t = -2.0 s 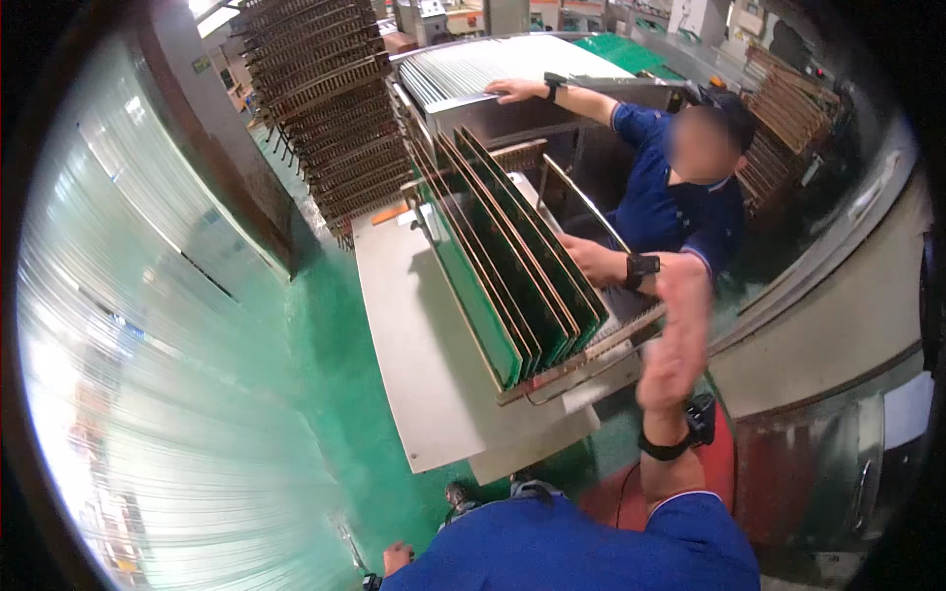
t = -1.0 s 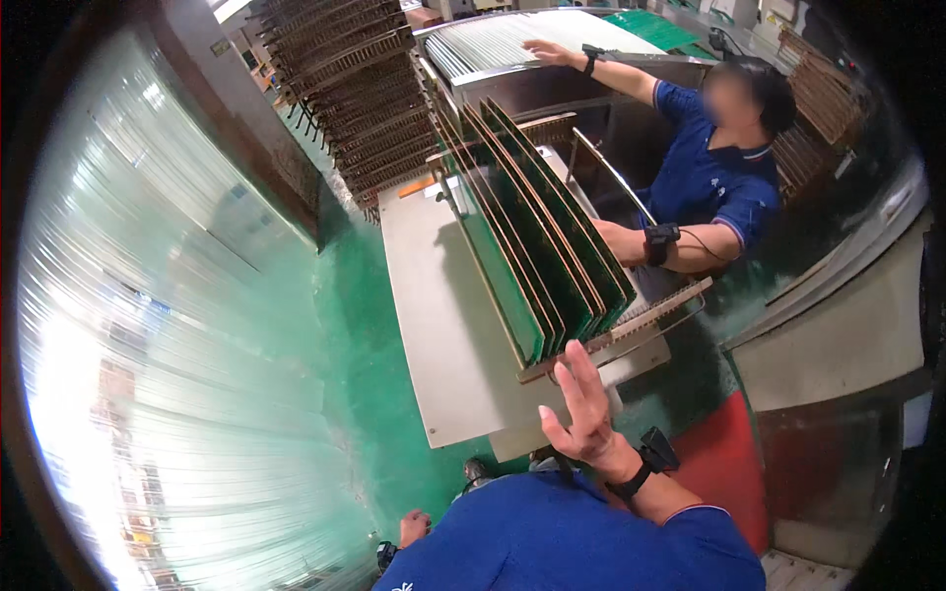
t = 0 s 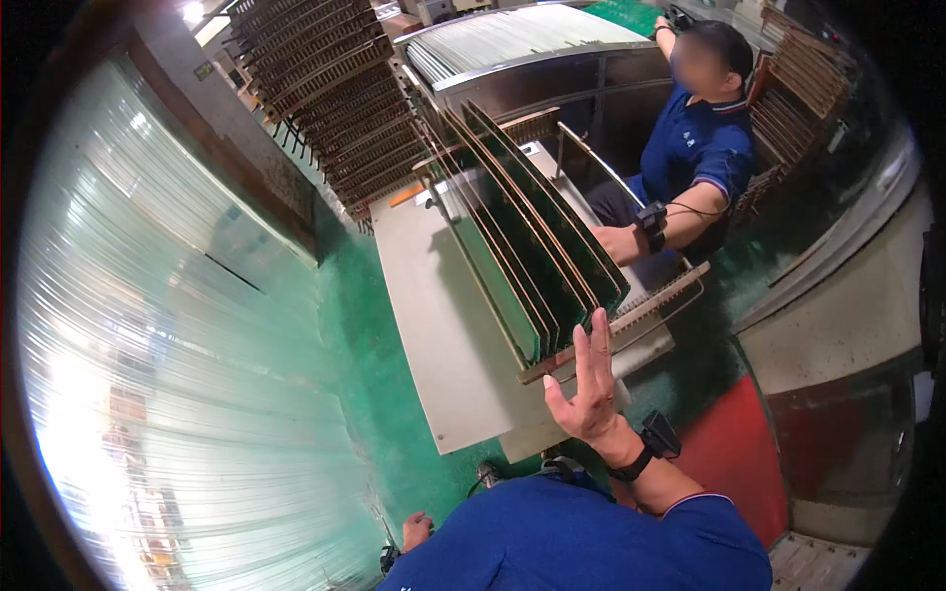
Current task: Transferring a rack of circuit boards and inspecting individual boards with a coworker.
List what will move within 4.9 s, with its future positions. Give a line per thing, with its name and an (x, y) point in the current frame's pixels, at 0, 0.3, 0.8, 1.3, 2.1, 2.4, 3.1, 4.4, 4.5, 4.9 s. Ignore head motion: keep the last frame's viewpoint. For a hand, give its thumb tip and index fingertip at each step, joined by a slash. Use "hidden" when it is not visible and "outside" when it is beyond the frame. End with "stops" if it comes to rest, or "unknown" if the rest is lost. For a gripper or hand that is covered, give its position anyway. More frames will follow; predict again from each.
left hand: (429, 519)/(423, 511) (431, 519)/(424, 511) (432, 513)/(424, 507) (438, 488)/(432, 481) (443, 486)/(440, 480) (443, 510)/(442, 502) (436, 513)/(431, 508) (321, 279)/(331, 277) (336, 248)/(346, 245) (420, 162)/(429, 160)
right hand: (560, 379)/(584, 325) (560, 380)/(584, 325) (574, 366)/(608, 315) (641, 324)/(697, 261) (746, 309)/(808, 237) (732, 288)/(752, 258) (608, 365)/(597, 384) (644, 372)/(640, 366) (643, 380)/(638, 374) (623, 400)/(616, 395)

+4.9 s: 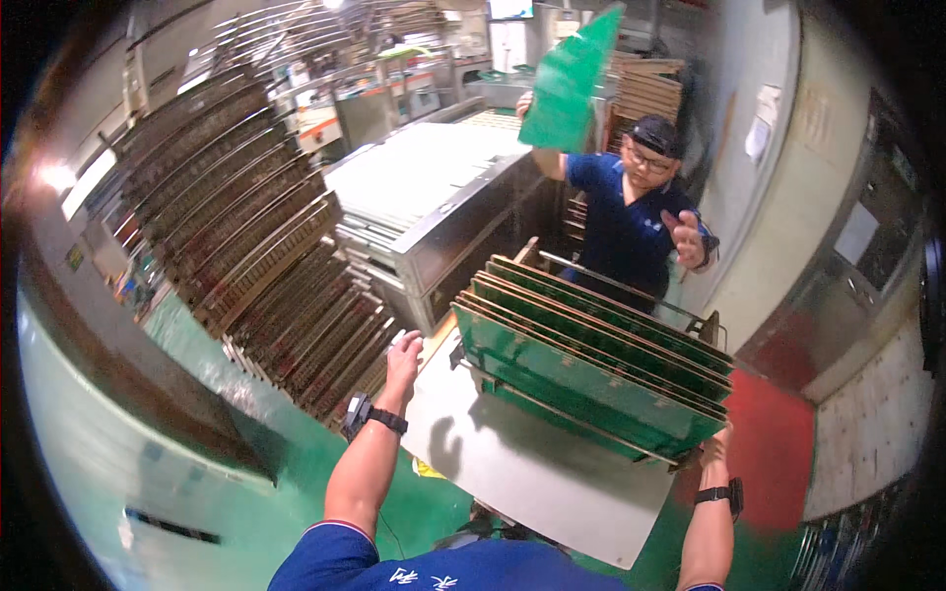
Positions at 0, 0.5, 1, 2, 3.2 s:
left hand: (433, 336)/(434, 331) (483, 313)/(487, 318) (472, 317)/(479, 310) (475, 317)/(480, 316) (463, 320)/(466, 322)
right hand: (727, 422)/(723, 422) (725, 443)/(722, 438) (724, 445)/(721, 439) (722, 429)/(716, 428) (715, 427)/(709, 433)

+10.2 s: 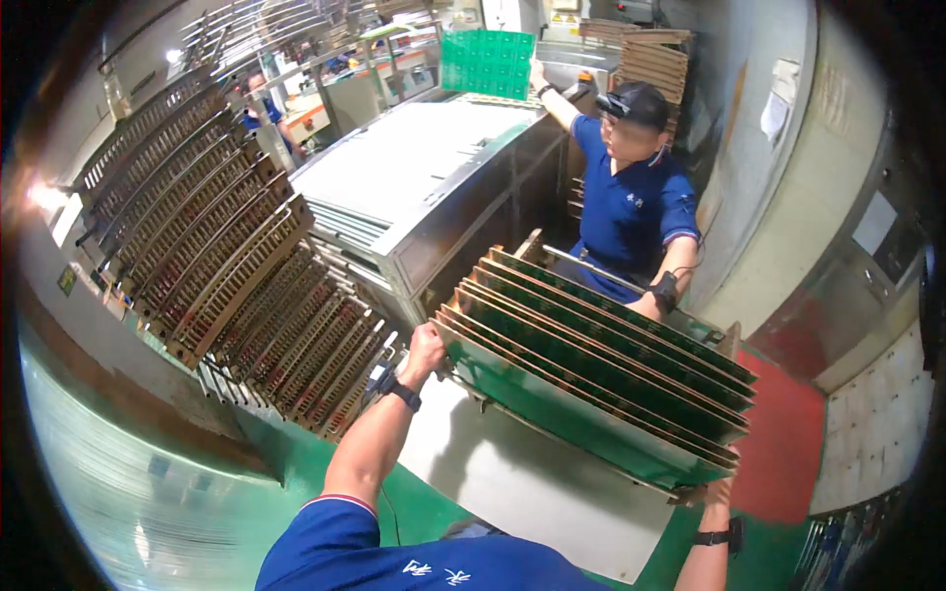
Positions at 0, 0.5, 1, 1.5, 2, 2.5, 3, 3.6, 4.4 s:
metal rack of green circuit boards: (597, 369) (595, 368) (593, 368) (607, 373) (599, 360) (590, 393) (562, 418) (559, 412) (548, 410)
left hand: (452, 333)/(450, 334) (447, 332)/(449, 337) (451, 315)/(460, 308) (471, 308)/(482, 316) (452, 306)/(459, 312) (440, 329)/(452, 332) (437, 340)/(450, 344) (435, 341)/(441, 346) (448, 322)/(455, 327)
right hand: (731, 447)/(723, 447) (729, 445)/(721, 441) (724, 443)/(718, 442) (740, 448)/(736, 447) (737, 434)/(733, 435) (724, 475)/(722, 462) (692, 511)/(686, 502) (692, 517)/(683, 507) (696, 479)/(688, 474)

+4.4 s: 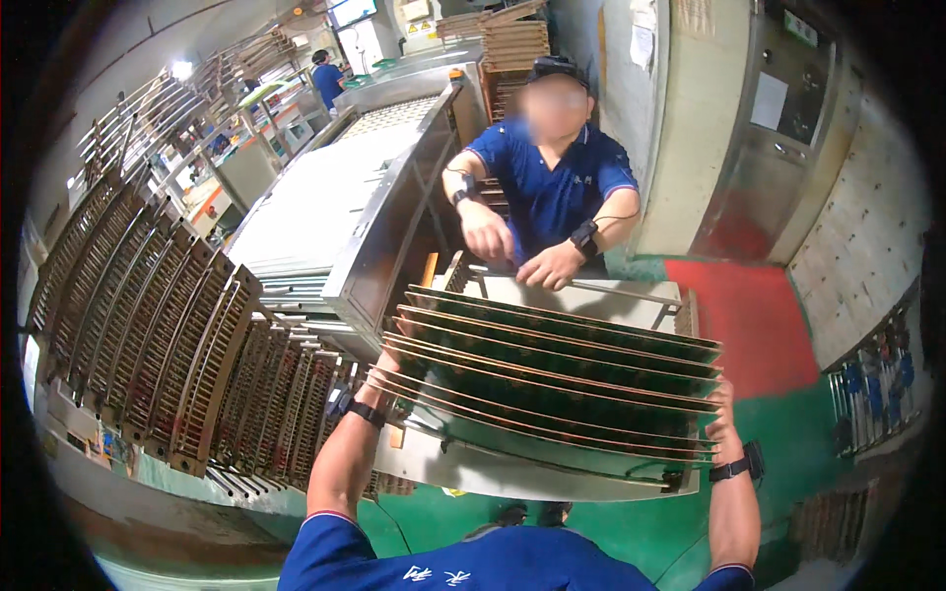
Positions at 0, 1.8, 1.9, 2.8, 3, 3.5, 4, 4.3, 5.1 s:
metal rack of green circuit boards: (550, 372) (605, 588) outside outside outside outside outside outside outside
left hand: (426, 332)/(433, 333) (490, 486)/(495, 475) (509, 528)/(502, 521) outside outside outside outside outside outside
right hand: (709, 378)/(699, 377) outside outside unknown

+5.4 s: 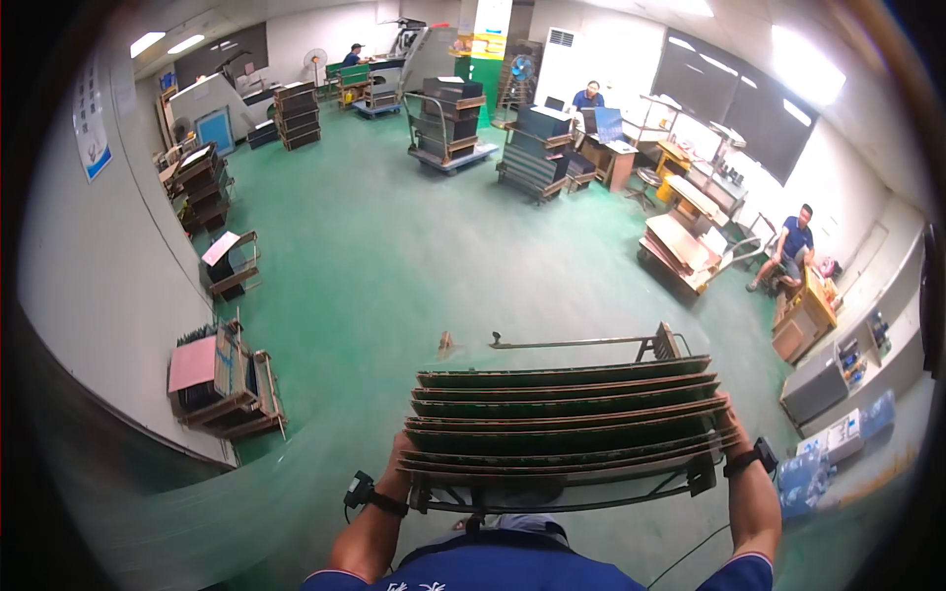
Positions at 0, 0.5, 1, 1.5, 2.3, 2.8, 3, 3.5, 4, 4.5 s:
metal rack of green circuit boards: (562, 421) (488, 259) (426, 178) (363, 134) (333, 105) (347, 91) (359, 86) (400, 76) (446, 79) (486, 90)
left hand: (430, 424)/(440, 424) (385, 281)/(393, 283) (345, 198)/(350, 201) (305, 149)/(308, 152) (293, 109)/(295, 112) (311, 93)/(312, 96) (326, 85)/(325, 88) (376, 68)/(376, 72) (433, 71)/(432, 74) (484, 82)/(483, 84)
right hand: (710, 387)/(695, 396) (583, 221)/(578, 235) (496, 156)/(494, 169) (416, 119)/(418, 129) (370, 99)/(369, 105) (379, 87)/(378, 92) (391, 85)/(389, 89) (426, 82)/(425, 86) (460, 86)/(458, 87) (487, 98)/(486, 100)

